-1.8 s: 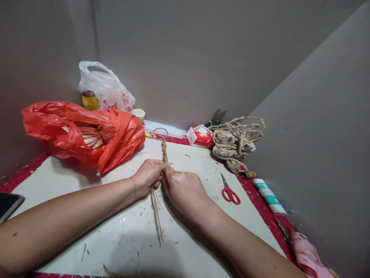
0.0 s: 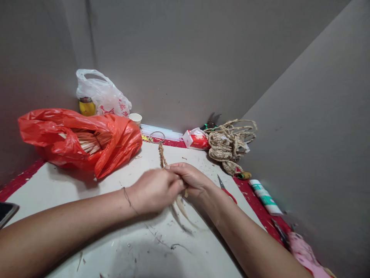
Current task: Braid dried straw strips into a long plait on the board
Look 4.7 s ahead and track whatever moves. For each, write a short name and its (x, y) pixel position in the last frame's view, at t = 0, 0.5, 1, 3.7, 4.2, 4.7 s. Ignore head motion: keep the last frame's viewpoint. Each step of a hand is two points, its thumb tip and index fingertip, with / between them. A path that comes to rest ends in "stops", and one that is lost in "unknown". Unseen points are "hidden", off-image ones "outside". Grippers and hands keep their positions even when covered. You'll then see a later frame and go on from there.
braided straw plait: (162, 157) (162, 157) (162, 157) hidden hidden (156, 164)
left hand: (174, 182)/(169, 188) (164, 169)/(166, 179) (167, 171)/(164, 178) unknown

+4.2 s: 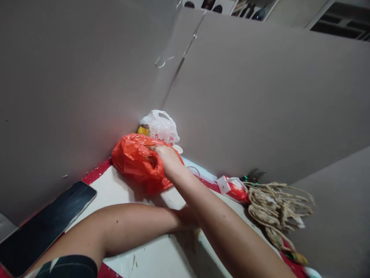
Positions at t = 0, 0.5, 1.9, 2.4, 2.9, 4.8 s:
long straw strip: hidden outside (182, 211) (302, 274) (222, 252) (209, 245)
wide folded straw strip: hidden outside (195, 237) hidden outside outside
right hand: (151, 156)/(150, 162) outside (193, 247)/(189, 243) outside outside (207, 239)/(199, 241)

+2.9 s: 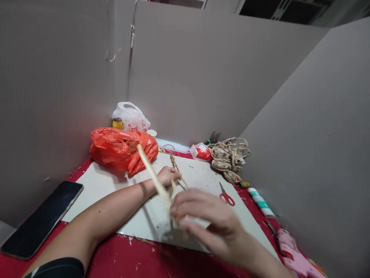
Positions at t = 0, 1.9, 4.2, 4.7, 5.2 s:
long straw strip: (157, 184) (173, 193) (172, 151) (219, 210) (170, 172)
wide folded straw strip: (173, 216) (161, 224) (188, 195) (230, 227) (177, 195)
right hand: (185, 223)/(176, 222) (170, 189)/(168, 193) (162, 155)/(165, 144) (196, 190)/(188, 197) (178, 136)/(169, 146)

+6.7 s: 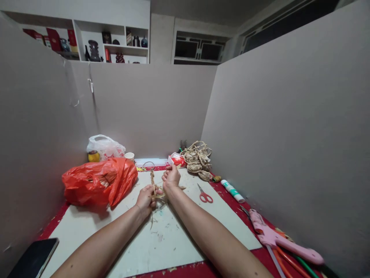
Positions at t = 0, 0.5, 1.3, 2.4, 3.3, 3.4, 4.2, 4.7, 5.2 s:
long straw strip: (165, 193) (168, 185) (176, 219) (171, 218) (165, 224) (159, 224) (155, 229) (155, 229) (165, 208)
wide folded straw strip: (166, 200) (166, 201) (164, 221) (144, 230) stops
right hand: (172, 163)/(171, 169) (181, 157)/(180, 162) (156, 220)/(164, 220) (152, 190)/(148, 195) (161, 188)/(162, 195) (161, 188)/(163, 196) (157, 196)/(162, 195) (158, 196)/(162, 198) (167, 183)/(171, 184)

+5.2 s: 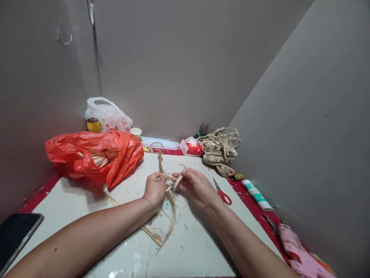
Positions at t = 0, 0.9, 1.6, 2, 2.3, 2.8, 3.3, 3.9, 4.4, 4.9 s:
braided straw plait: (161, 164) (162, 165) (164, 166) (163, 166) (163, 164) (166, 164) (167, 163) stops
long straw strip: (173, 202) (189, 205) (198, 227) (175, 233) (184, 228) (195, 206) (207, 214) (199, 219) (201, 219) (190, 221)
thin straw sliver: hidden (239, 157) (237, 159) (223, 190) stops
left hand: (169, 171)/(167, 181) (169, 174)/(169, 182) (172, 175)/(171, 181) (172, 177)/(170, 180) (171, 176)/(169, 181) (173, 175)/(173, 179) (174, 174)/(175, 179) (176, 180)/(172, 184) (177, 182)/(172, 187) (176, 184)/(179, 187)
right hand: (180, 173)/(184, 176) (239, 159)/(239, 160) (239, 161)/(240, 158) (168, 195)/(170, 199) (167, 193)/(169, 192) (182, 174)/(188, 178) (187, 176)/(185, 176) (174, 176)/(178, 183) (173, 179)/(181, 187) (171, 179)/(179, 188)

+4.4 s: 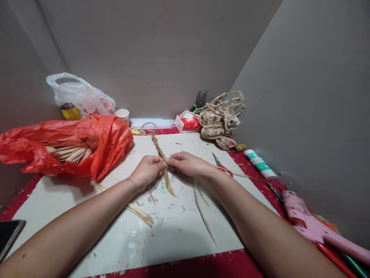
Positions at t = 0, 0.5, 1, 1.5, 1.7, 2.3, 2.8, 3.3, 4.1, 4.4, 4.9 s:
long straw strip: (197, 201) (185, 205) (185, 206) (191, 205) (193, 205) (199, 207) hidden hidden (199, 194) (192, 182) (212, 192)
left hand: (169, 165)/(163, 171) (168, 167)/(171, 170) (161, 160)/(161, 159) (165, 164)/(164, 170) (164, 162)/(162, 168) (165, 160)/(164, 165) (165, 159)/(165, 163) (169, 160)/(167, 164) (168, 160)/(166, 167) (168, 161)/(166, 169) (167, 162)/(168, 168)
right hand: (164, 162)/(175, 169) (162, 163)/(171, 171) (164, 163)/(167, 165) (164, 167)/(166, 172) (167, 164)/(169, 172) (165, 160)/(167, 168) (167, 159)/(165, 158) (169, 160)/(169, 164) (168, 164)/(172, 171) (169, 162)/(173, 167) (169, 165)/(174, 176)

